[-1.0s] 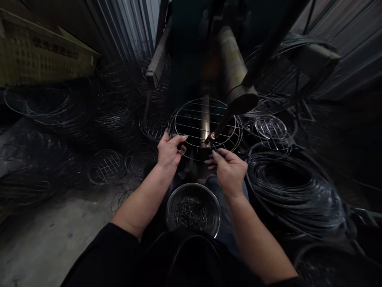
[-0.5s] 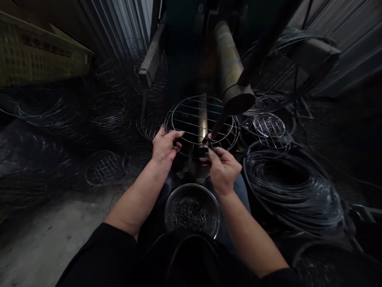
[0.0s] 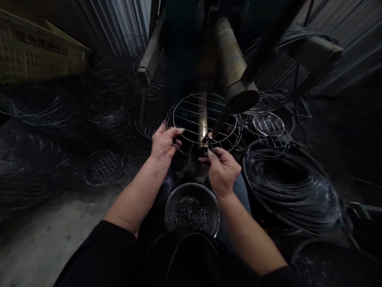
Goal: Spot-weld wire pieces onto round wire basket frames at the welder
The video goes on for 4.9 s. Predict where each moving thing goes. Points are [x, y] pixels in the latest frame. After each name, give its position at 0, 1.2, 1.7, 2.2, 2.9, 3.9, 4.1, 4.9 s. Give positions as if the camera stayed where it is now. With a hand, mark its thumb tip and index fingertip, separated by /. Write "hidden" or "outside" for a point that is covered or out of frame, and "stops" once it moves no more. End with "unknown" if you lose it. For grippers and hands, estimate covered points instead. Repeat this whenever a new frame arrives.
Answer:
short bent wire piece: hidden hidden hidden hidden [201, 198] [207, 144] stops
left hand: [183, 131]/[171, 124] [185, 125]/[172, 122] [184, 121]/[178, 118] [185, 123]/[174, 121] [174, 120]/[167, 122] [181, 124]/[172, 120] [182, 124]/[173, 118] [181, 123]/[171, 117]
right hand: [209, 150]/[208, 151] [210, 149]/[209, 146] [212, 147]/[210, 146] [194, 199]/[189, 195] [201, 199]/[199, 194] [209, 148]/[209, 147] stops

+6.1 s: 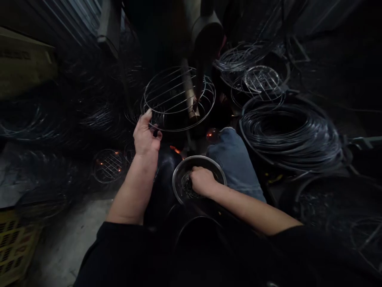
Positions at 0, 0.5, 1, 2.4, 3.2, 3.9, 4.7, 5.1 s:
round wire basket frame: [179, 99] [179, 99] [179, 100] [182, 94] [184, 94] stops
short bent wire piece: hidden [211, 167] [247, 149] [195, 113] [195, 109] [197, 115] hidden hidden
left hand: [150, 108]/[148, 112] [153, 101]/[144, 100] [151, 104]/[142, 105] [161, 102]/[148, 94] [163, 99]/[148, 95] [165, 96]/[154, 96] [159, 94]/[152, 96] [160, 94]/[154, 97]
right hand: [195, 181]/[193, 181] [213, 168]/[210, 168] [244, 149]/[249, 146] [196, 116]/[197, 115] [197, 110]/[197, 110] [203, 120]/[199, 116] [238, 164]/[235, 162] [240, 165]/[239, 160]

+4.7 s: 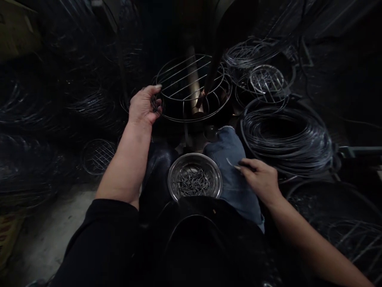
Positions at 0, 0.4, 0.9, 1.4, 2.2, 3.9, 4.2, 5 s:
round wire basket frame: [193, 88] [192, 87] [191, 89] [189, 86] [190, 81] [192, 90] [179, 98] [177, 98]
short bent wire piece: [232, 164] [235, 168] [207, 123] [198, 112] [199, 110] hidden hidden hidden
left hand: [161, 83]/[153, 85] [163, 83]/[155, 86] [162, 85]/[154, 89] [167, 90]/[155, 88] [166, 86]/[154, 83] [163, 84]/[151, 83] [156, 107]/[143, 105] [152, 101]/[142, 100]
right hand: [237, 166]/[235, 163] [238, 167]/[237, 162] [213, 125]/[206, 122] [202, 112]/[199, 110] [201, 112]/[203, 112] [193, 185]/[188, 182] [197, 181]/[193, 178] [190, 174]/[186, 172]

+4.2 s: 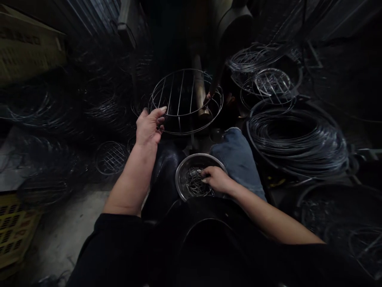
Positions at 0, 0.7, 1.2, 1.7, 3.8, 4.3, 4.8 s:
round wire basket frame: [186, 101] [184, 101] [185, 101] [187, 98] [194, 87] [195, 91] [195, 91]
short bent wire piece: hidden hidden [205, 166] [245, 154] hidden [207, 106] [208, 106]
left hand: [166, 109]/[154, 108] [162, 104]/[153, 104] [160, 101]/[154, 104] [162, 96]/[155, 101] [174, 91]/[162, 87] stops
right hand: [204, 180]/[200, 178] [197, 174]/[192, 172] [206, 167]/[206, 163] [243, 154]/[247, 152] unknown

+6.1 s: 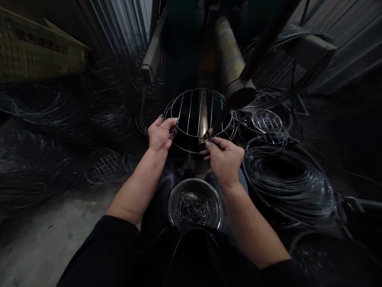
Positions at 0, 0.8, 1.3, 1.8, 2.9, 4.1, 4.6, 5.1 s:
round wire basket frame: [200, 120] [206, 120] [208, 119] [209, 121] [202, 121] [192, 125] [200, 125] [200, 122]
short bent wire piece: hidden hidden hidden hidden hidden [249, 195] [223, 161] [212, 145]
left hand: [178, 118]/[167, 111] [184, 117]/[173, 109] [184, 114]/[174, 109] [186, 113]/[177, 112] [177, 110]/[169, 106] [171, 130]/[159, 126] [179, 129]/[168, 127] [180, 126]/[168, 122]
right hand: [206, 140]/[205, 139] [213, 146]/[213, 144] [212, 142]/[212, 141] [212, 145]/[210, 141] [190, 215]/[187, 214] [253, 203]/[247, 203] [229, 163]/[223, 161] [214, 145]/[212, 144]

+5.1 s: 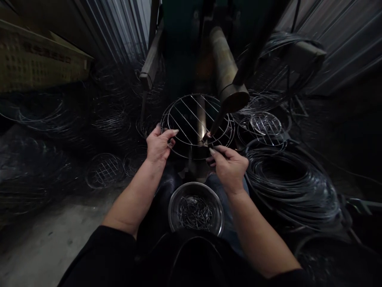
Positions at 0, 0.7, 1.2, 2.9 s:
left hand: [178, 130]/[167, 127] [181, 125]/[170, 117] [180, 124]/[171, 118] [182, 115]/[174, 118]
right hand: [212, 148]/[210, 147] [211, 147]/[211, 145] [212, 145]/[211, 143] [211, 169]/[205, 165]

